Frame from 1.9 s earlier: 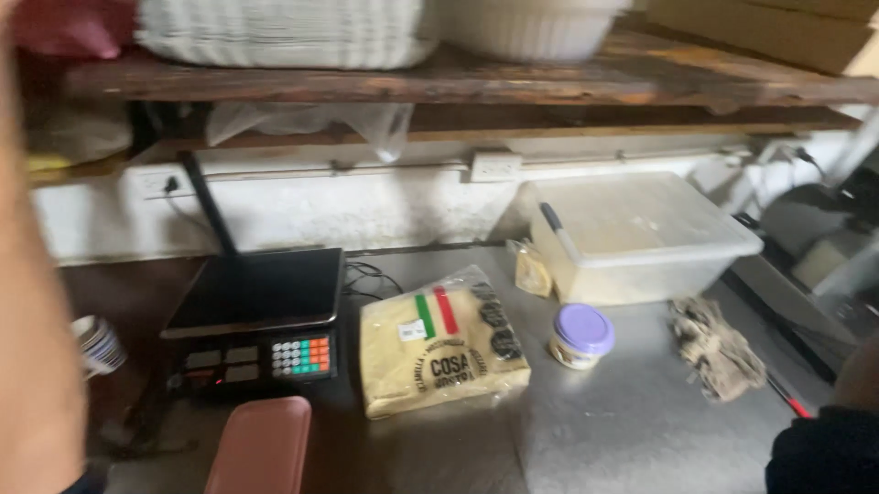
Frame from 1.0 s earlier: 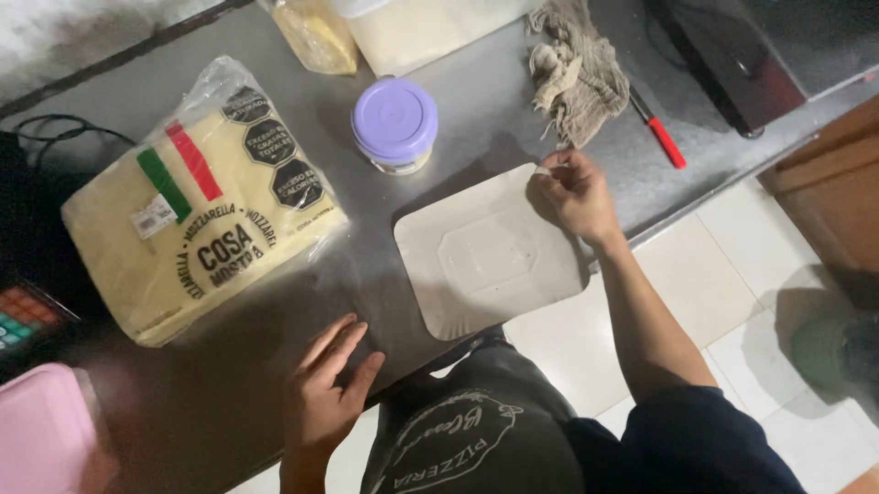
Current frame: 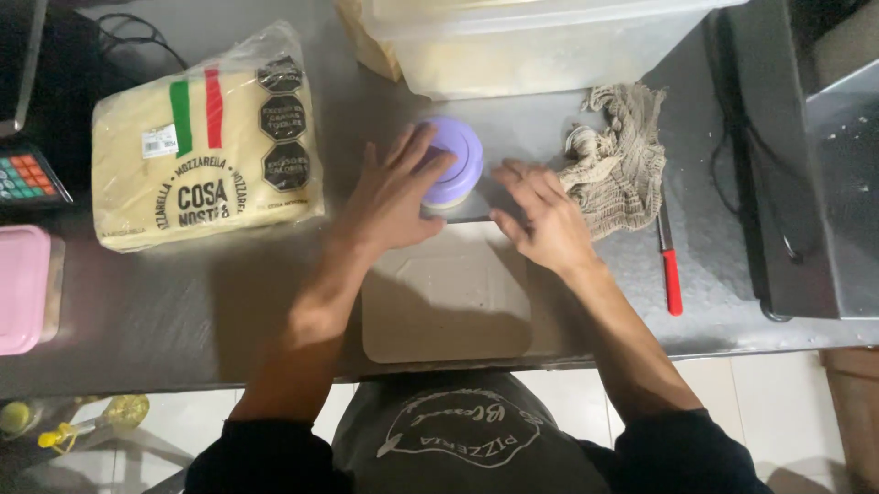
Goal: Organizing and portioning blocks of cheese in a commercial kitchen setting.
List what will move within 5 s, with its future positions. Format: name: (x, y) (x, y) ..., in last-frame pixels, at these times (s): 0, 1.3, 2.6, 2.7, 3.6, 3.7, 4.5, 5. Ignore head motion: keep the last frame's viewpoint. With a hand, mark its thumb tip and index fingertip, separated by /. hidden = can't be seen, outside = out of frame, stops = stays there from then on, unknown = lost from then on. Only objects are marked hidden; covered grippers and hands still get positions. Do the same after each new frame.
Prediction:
round purple lid: (445, 158) (437, 147) (437, 136) (437, 138) (411, 86) (374, 102) (230, 300) (229, 298)
clear tub of grated cheese: (445, 195) (446, 176) (448, 166) (449, 168) (424, 160) (418, 159) (428, 155) (428, 155)
left hand: (433, 216)/(453, 155) (430, 193)/(455, 133) (439, 183)/(452, 153) (442, 179)/(452, 152) (381, 102)/(379, 78) (341, 110)/(332, 83) (273, 324)/(254, 310) (346, 334)/(340, 316)
right hand: (500, 211)/(501, 175) (441, 207)/(471, 120) (463, 183)/(471, 121) (450, 185)/(469, 122) (424, 205)/(457, 126) (422, 206)/(448, 145) (520, 259)/(537, 236) (568, 188)/(600, 154)

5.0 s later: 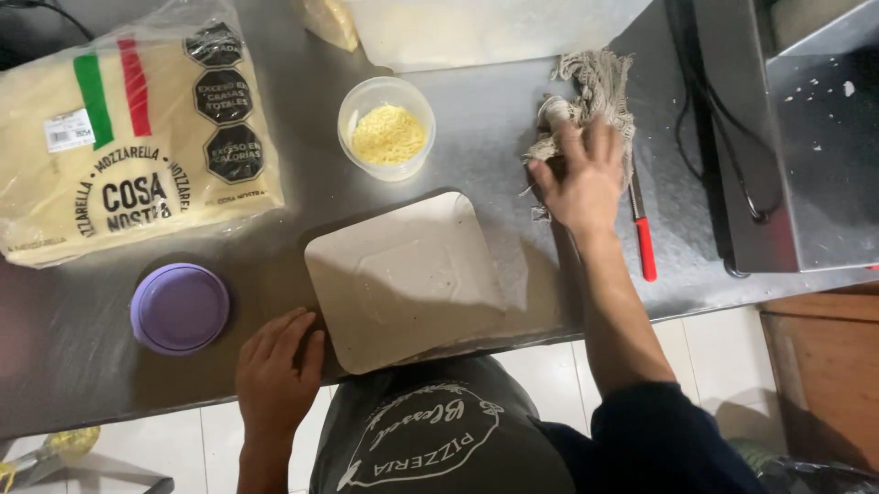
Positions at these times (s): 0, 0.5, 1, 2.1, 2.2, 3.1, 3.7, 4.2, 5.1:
beige cleaning rag: (591, 117) (578, 126) (576, 160) (585, 160) stops
large yellow cheese wedge: (330, 22) (330, 22) (330, 22) (330, 22) (330, 22) (315, 62) (319, 81) (319, 101) (274, 312)
clear plastic cling wrap: (327, 21) (327, 21) (327, 21) (327, 21) (327, 21) (319, 71) (311, 73) (323, 104) (259, 304)
left hand: (317, 335)/(308, 317) (329, 330)/(316, 309) (308, 190)/(300, 156) (352, 253)/(358, 223) (317, 171)/(313, 136) (311, 79)/outside (322, 131)/(299, 72) (310, 139)/(294, 59) (250, 337)/(231, 275)
right hand: (537, 160)/(568, 122) (544, 187)/(537, 156) (602, 236)/(589, 226) (636, 234)/(643, 213) (631, 235)/(656, 214) (569, 272)/(579, 261) (567, 275)/(572, 266) (564, 273)/(568, 266) (561, 269)/(562, 263)

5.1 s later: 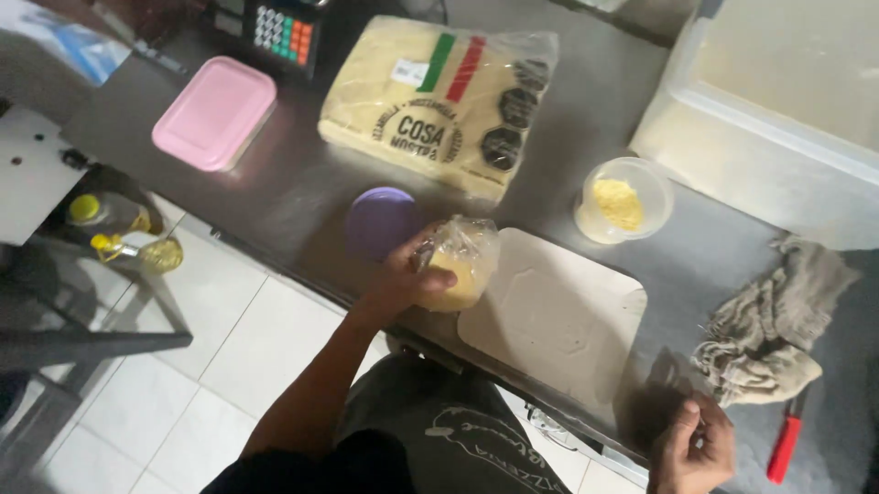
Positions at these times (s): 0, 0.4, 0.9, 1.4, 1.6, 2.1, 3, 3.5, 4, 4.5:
large yellow cheese wedge: (455, 272) (351, 203) (355, 215) (332, 209) (329, 212) (332, 212) (372, 218) (356, 203) (364, 206) (377, 203)
clear plastic cling wrap: (460, 258) (345, 192) (370, 228) (390, 206) (391, 213) (404, 223) (382, 212) (389, 213) (395, 228) (401, 219)
left hand: (450, 277)/(456, 225) (362, 225)/(353, 178) (356, 255)/(366, 194) (336, 240)/(337, 179) (334, 226)/(331, 190) (307, 199)/(313, 190) (331, 196)/(332, 191) (335, 194)/(329, 165) (361, 215)/(361, 212) (374, 234)/(373, 164)
right hand: (692, 405)/(692, 401) (641, 384)/(645, 377) (390, 282)/(416, 260) (492, 243)/(501, 232) (503, 240)/(512, 225) (554, 249)/(560, 236) (390, 232)/(410, 220) (414, 257)/(419, 253) (445, 241)/(453, 245) (457, 222)/(454, 229)

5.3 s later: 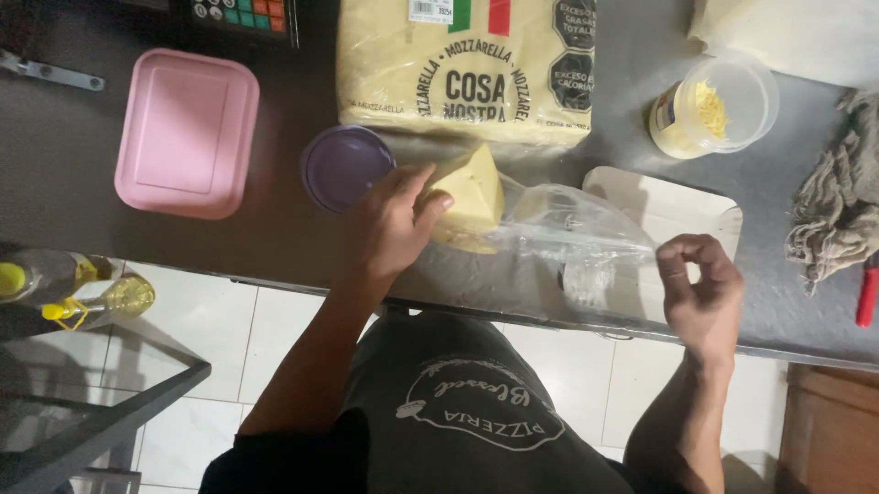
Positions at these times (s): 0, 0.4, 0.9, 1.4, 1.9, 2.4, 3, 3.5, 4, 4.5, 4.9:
large yellow cheese wedge: (466, 193) (483, 188) (479, 192) (481, 187) (483, 192) (461, 192) (469, 189) (491, 200) (637, 195) (554, 228) (574, 227)
clear plastic cling wrap: (563, 240) (563, 202) (527, 247) (552, 247) (552, 247) (501, 262) (451, 241) (461, 254) (452, 238) (466, 248) (494, 247)
small cheese sliver: (467, 243) (467, 243) (467, 243) (565, 251) (655, 258) (791, 260) (768, 256) stops
left hand: (447, 196)/(429, 161) (491, 216)/(480, 166) (489, 194)/(473, 158) (486, 201)/(479, 159) (494, 219)/(495, 164) (404, 217)/(396, 192) (393, 259)/(395, 253) (428, 203)/(413, 185) (396, 201)/(375, 168) (438, 240)/(439, 220) (486, 188)/(491, 175)
right hand: (676, 250)/(677, 252) (520, 258)/(527, 207) (503, 309)/(504, 300) (476, 264)/(481, 252) (646, 273)/(643, 260) (764, 244)/(777, 233) (458, 207)/(500, 144) (509, 212)/(524, 151) (656, 212)/(657, 161) (592, 228)/(583, 174) (603, 229)/(587, 180)

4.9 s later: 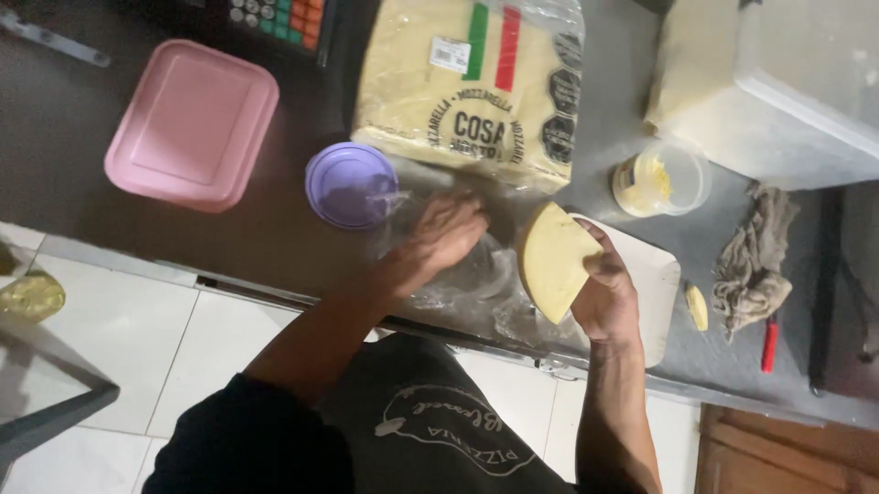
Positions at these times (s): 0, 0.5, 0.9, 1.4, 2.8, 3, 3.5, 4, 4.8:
large yellow cheese wedge: (556, 259) (540, 259) (459, 227) (460, 250) stops
clear plastic cling wrap: (474, 274) (465, 242) stops
left hand: (472, 218)/(478, 208) (474, 247)/(468, 219) (413, 243)/(411, 221) (426, 265)/(421, 228) (565, 405)/(573, 372) (600, 478)/(614, 444) outside outside outside
right hand: (586, 262)/(570, 220) (575, 270)/(579, 217) (478, 262)/(468, 222) (493, 304)/(512, 265) outside outside outside outside outside

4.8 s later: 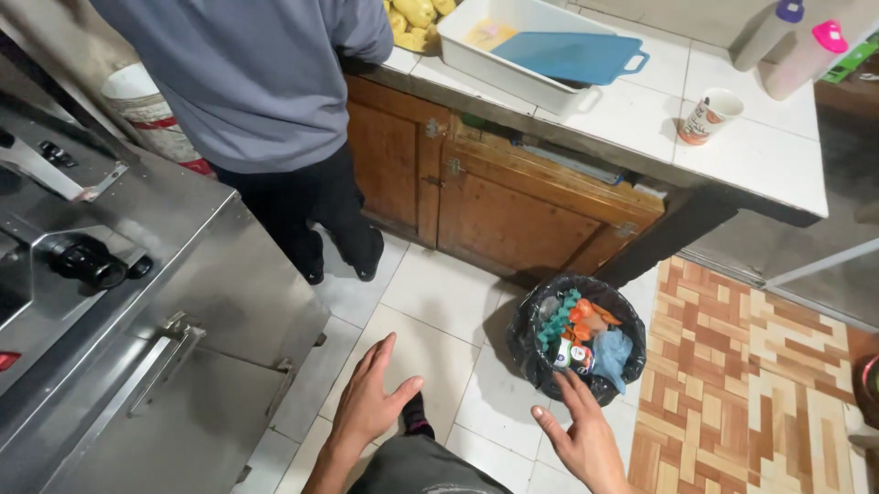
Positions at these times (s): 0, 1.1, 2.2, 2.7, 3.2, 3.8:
left hand: (418, 379)/(389, 331) (433, 231)/(389, 215) (386, 481)/outside outside outside outside
right hand: (533, 409)/(557, 372) (575, 163)/(593, 134) unknown

